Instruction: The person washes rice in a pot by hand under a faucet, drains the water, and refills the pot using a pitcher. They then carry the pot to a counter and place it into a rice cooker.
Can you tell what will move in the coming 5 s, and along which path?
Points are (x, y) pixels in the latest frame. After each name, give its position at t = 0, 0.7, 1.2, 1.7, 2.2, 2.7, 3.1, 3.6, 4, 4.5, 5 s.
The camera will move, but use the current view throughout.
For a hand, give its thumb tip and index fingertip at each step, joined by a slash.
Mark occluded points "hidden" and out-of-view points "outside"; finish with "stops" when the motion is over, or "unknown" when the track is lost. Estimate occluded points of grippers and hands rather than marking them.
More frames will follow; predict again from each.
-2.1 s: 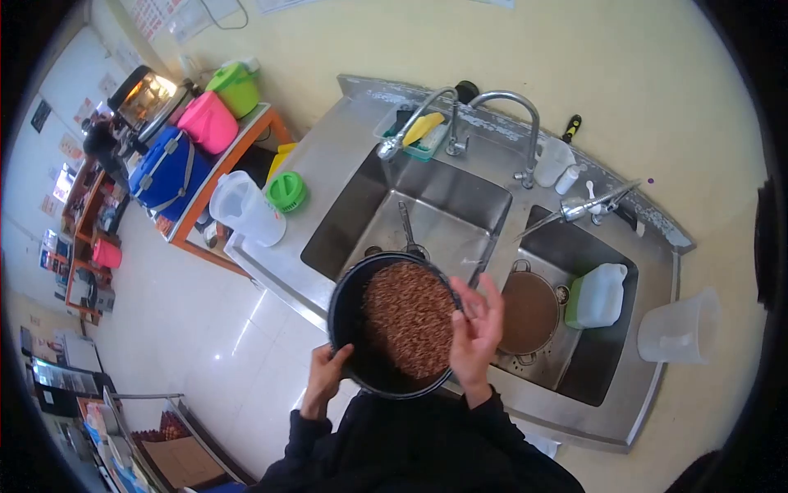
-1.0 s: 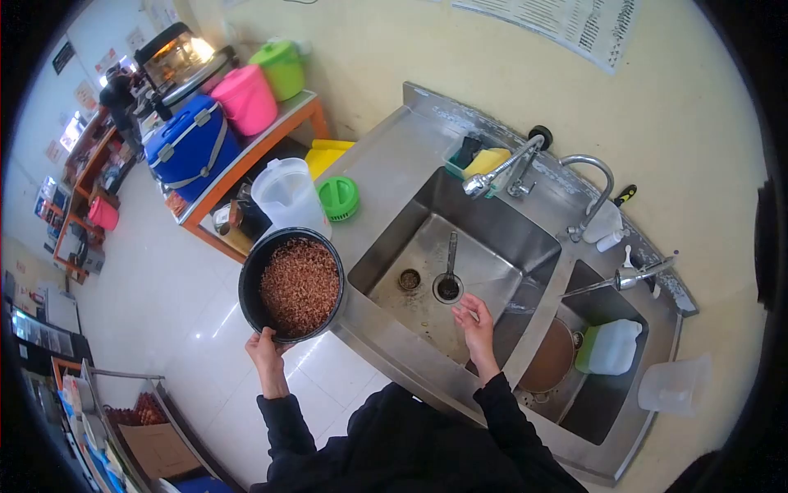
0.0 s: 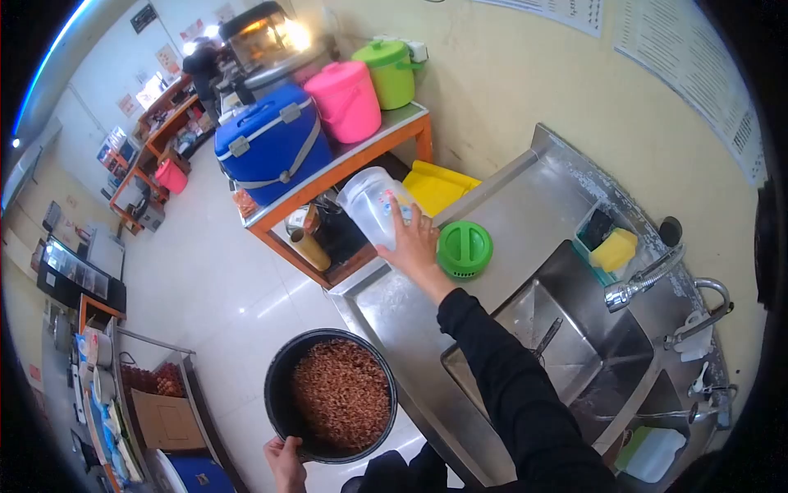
black pot of red rice: (331, 394) (373, 317) (385, 286) (398, 295) stops
white plastic pitcher with print: (379, 210) (463, 233) (472, 228) stops
large translucent pitcher: hidden hidden hidden hidden (643, 487) (671, 398) (673, 403) (670, 479) (667, 484) hidden hidden
small clear measuring cup: (696, 336) (696, 336) (696, 336) (696, 336) (696, 336) (696, 336) (696, 336) (696, 336) (696, 336) (697, 335) (691, 357)
left hand: (295, 436)/(297, 438) (333, 363)/(337, 362) (350, 327)/(359, 325) (435, 345)/(436, 340) (624, 433)/(621, 430) (623, 439)/(621, 434) (657, 429)/(657, 417) (619, 428)/(616, 420) (621, 405)/(618, 406) (699, 350)/(705, 345) (688, 381)/(693, 381)
right hand: (384, 251)/(394, 199) (441, 281)/(492, 242) (568, 401)/(602, 386) unknown

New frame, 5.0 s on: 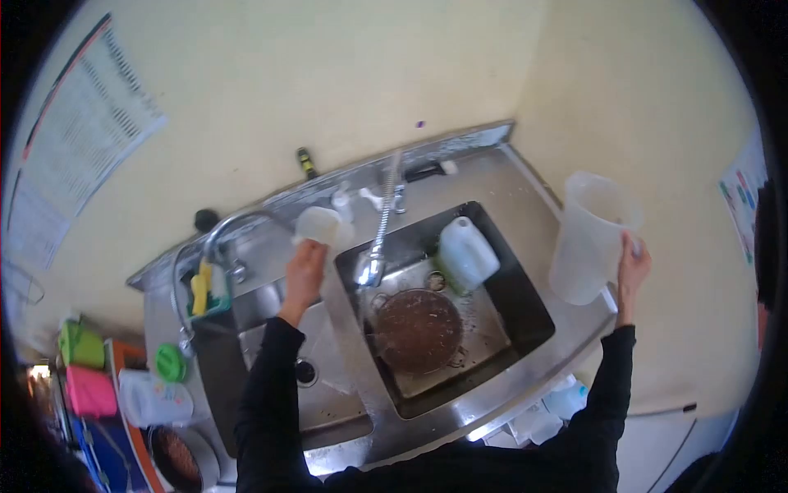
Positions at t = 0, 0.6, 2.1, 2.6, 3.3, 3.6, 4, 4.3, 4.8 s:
small clear measuring cup: (321, 230) (366, 313) (240, 406) (238, 375) (276, 367) (266, 366) (267, 368) (275, 368) (271, 378)
yellow sponge: (201, 287) (201, 287) (211, 281) (254, 341) (264, 355) (267, 360) (272, 367) (289, 362) (315, 363)
left hand: (320, 259)/(325, 250) (358, 346)/(366, 334) (233, 421)/(221, 419) (209, 385)/(217, 379) (250, 367)/(254, 365) (238, 368)/(248, 359) (238, 369)/(245, 362) (245, 364)/(253, 364) (244, 378)/(242, 372)
right hand: (629, 232)/(628, 243) (615, 266)/(633, 275) (210, 296)/(210, 295) (244, 336)/(243, 329) (266, 377)/(262, 367) (257, 378)/(252, 368) (264, 368)/(257, 366) (283, 384)/(274, 372) (306, 375)/(302, 372)

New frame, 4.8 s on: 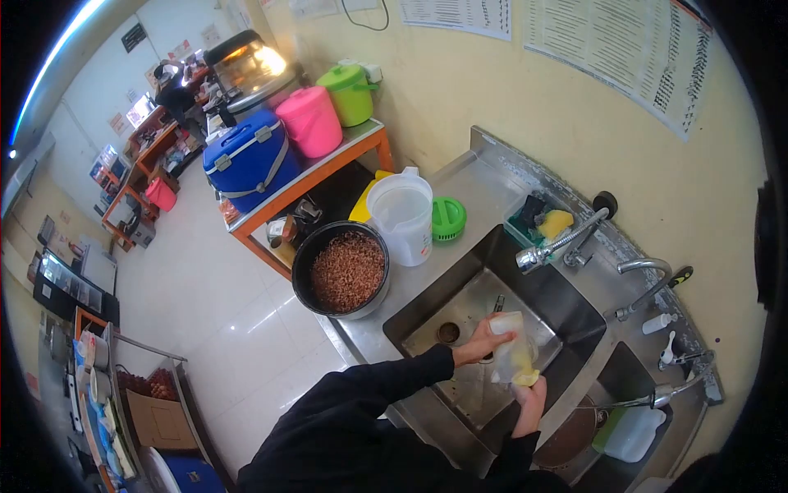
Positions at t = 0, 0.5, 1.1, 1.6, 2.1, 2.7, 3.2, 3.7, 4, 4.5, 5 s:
small clear measuring cup: (512, 346) (488, 333) (532, 358) (588, 393) (585, 384) (586, 397) (593, 400) (609, 399) (605, 398) (610, 407) (607, 397)
yellow sponge: (524, 369) (518, 341) (563, 245) stops
left hand: (515, 329)/(511, 319) (490, 328)/(488, 323) (521, 345)/(518, 334) (583, 394)/(579, 372) (587, 367)/(585, 376) (583, 364)/(586, 390) (590, 390)/(588, 413) (601, 415)/(606, 388) (589, 412)/(597, 386) (585, 399)/(591, 372) (584, 388)/(586, 378)
right hand: (521, 372)/(519, 365) (517, 357)/(516, 346) (586, 369)/(587, 361) (608, 393)/(598, 385) (599, 377)/(604, 370) (610, 395)/(615, 388) (609, 400)/(609, 395) (620, 404)/(616, 387) (621, 397)/(624, 380) (606, 409)/(638, 384) (625, 400)/(630, 390)

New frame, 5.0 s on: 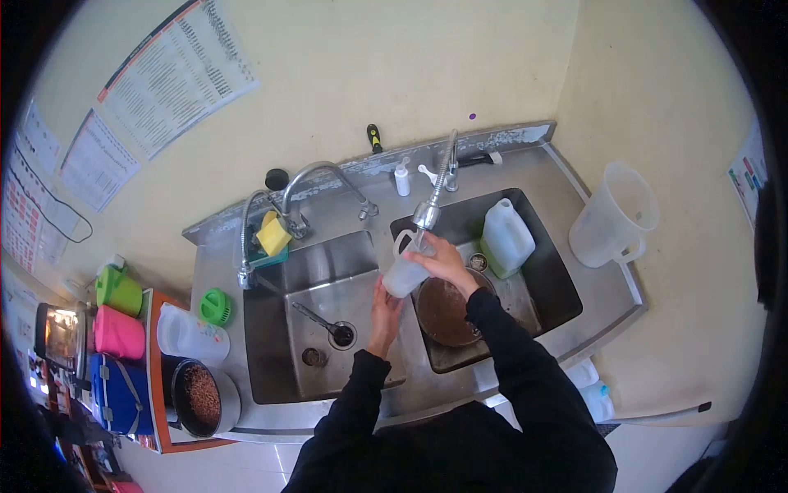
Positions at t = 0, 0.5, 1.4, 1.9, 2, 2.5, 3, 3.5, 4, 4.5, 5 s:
small clear measuring cup: (408, 266) (437, 266) (412, 268) (393, 265) (396, 261) (400, 270) (397, 275) (393, 270) (389, 275) (399, 275) (402, 274)
left hand: (382, 285)/(384, 276) (411, 245)/(417, 250) (392, 263)/(387, 255) (372, 261)/(384, 256) (372, 259)/(388, 253) (378, 253)/(394, 259) (369, 258)/(384, 261) (363, 263)/(381, 263) (363, 264)/(372, 262) (373, 271)/(394, 275) (381, 274)/(388, 275)
right hand: (410, 254)/(419, 240) (458, 262)/(432, 266) (433, 259)/(426, 259) (407, 251)/(401, 252) (407, 248)/(396, 250) (385, 270)/(381, 272) (380, 280)/(375, 279) (421, 289)/(404, 278) (400, 275)/(394, 268) (423, 290)/(415, 278) (419, 255)/(422, 250)

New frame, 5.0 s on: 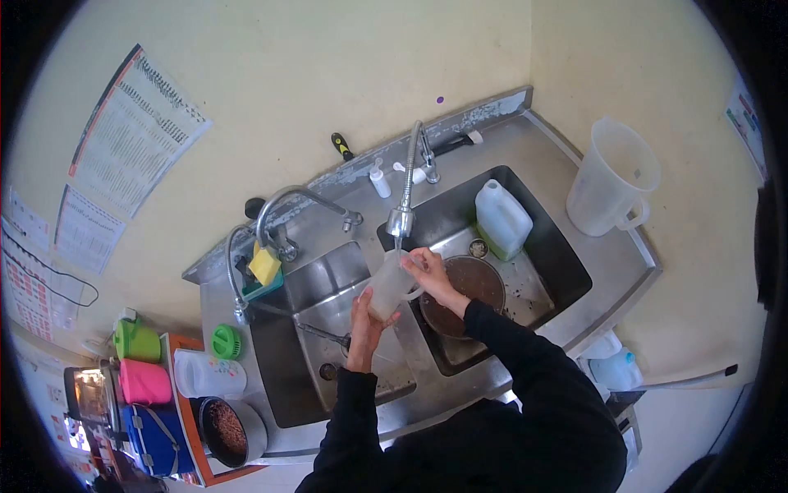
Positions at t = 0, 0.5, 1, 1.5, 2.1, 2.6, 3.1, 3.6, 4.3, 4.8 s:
small clear measuring cup: (390, 285) (404, 263) (402, 263) (389, 280) (424, 291) (390, 283) (382, 287) stops
left hand: (367, 290)/(378, 287) (368, 315)/(349, 299) (375, 314)/(367, 301) (375, 293)/(378, 285) (438, 318)/(401, 305) (393, 343)/(366, 329) (393, 340)/(369, 326) (392, 318)/(363, 303) (401, 304)/(364, 293) (367, 348)/(372, 352)
right hand: (405, 261)/(408, 254) (397, 272)/(412, 234) (397, 274)/(411, 239) (401, 265)/(402, 252) (451, 268)/(425, 272) (388, 303)/(410, 274) (395, 304)/(403, 272) (407, 220)/(401, 212) (407, 230)/(397, 223) (449, 288)/(452, 289)

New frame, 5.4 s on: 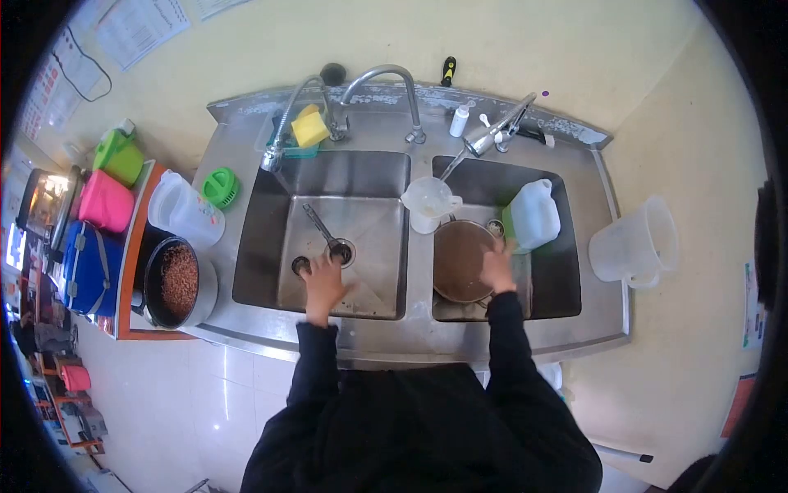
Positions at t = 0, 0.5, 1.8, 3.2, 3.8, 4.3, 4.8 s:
small clear measuring cup: (428, 203) (429, 203) (426, 206) (403, 222) (399, 220) (426, 207) (379, 207)
left hand: (350, 263)/(344, 259) (327, 325)/(319, 314) (314, 329)/(309, 323) unknown
right hand: (475, 234)/(478, 232) (454, 193)/(449, 199) (456, 196)/(454, 209) (433, 213)/(433, 228) (432, 211)/(430, 226) (460, 199)/(457, 215) (416, 193)/(414, 211)

